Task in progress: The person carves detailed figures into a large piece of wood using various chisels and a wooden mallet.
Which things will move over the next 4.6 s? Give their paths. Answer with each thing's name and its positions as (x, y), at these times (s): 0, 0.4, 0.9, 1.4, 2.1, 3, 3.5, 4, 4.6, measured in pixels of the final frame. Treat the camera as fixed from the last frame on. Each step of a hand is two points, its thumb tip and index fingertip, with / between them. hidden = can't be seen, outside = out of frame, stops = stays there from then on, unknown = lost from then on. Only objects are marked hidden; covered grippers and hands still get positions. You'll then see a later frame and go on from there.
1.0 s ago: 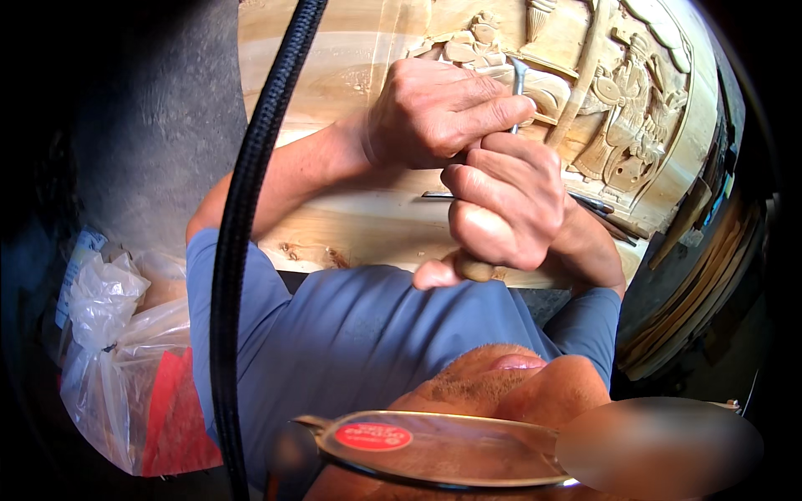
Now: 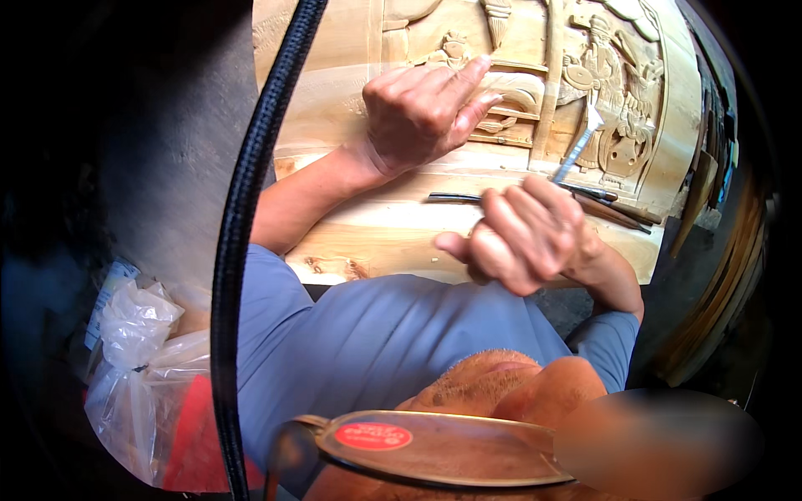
chisel with short round wooden handle: (536, 207) (591, 249) (589, 226) (584, 230) (551, 258) (533, 253) (531, 255) (542, 247) (588, 232)
left hand: (489, 99)/(491, 66) (479, 90)/(478, 75) (474, 57)/(467, 53) (482, 67)/(479, 60) (492, 188)/(472, 190) (484, 268)/(464, 261) (483, 270)/(470, 261) (473, 260)/(461, 253) (460, 201)/(473, 188)
right hand: (443, 233)/(508, 235) (537, 225)/(568, 243) (547, 196)/(572, 219) (531, 200)/(564, 225) (497, 229)/(525, 254) (483, 229)/(508, 236) (486, 235)/(499, 230) (506, 250)/(518, 232) (572, 235)/(580, 217)

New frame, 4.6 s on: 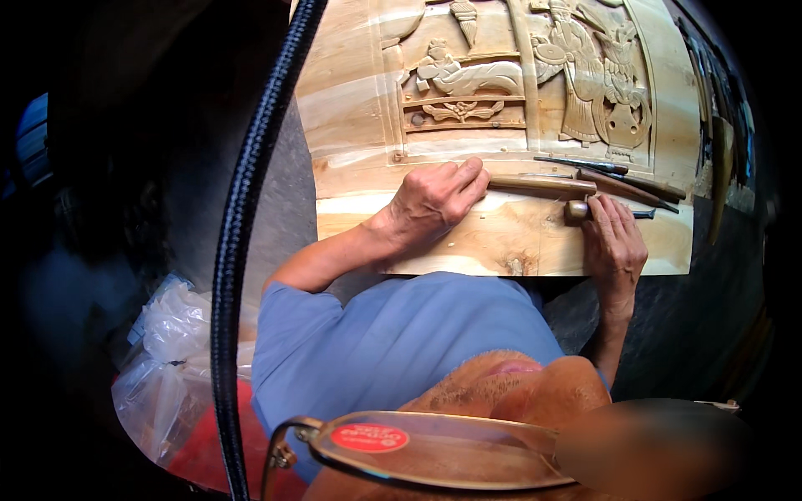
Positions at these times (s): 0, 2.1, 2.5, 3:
large carved wooden panel: (495, 125) (499, 121) (504, 106) (506, 109)
left hand: (473, 192)/(480, 176) (312, 103)/(321, 97) (311, 91)/(321, 86) (314, 100)/(323, 94)
right hand: (593, 222)/(595, 197) (679, 243)/(681, 235) (682, 237)/(682, 228) (683, 260)/(676, 236)

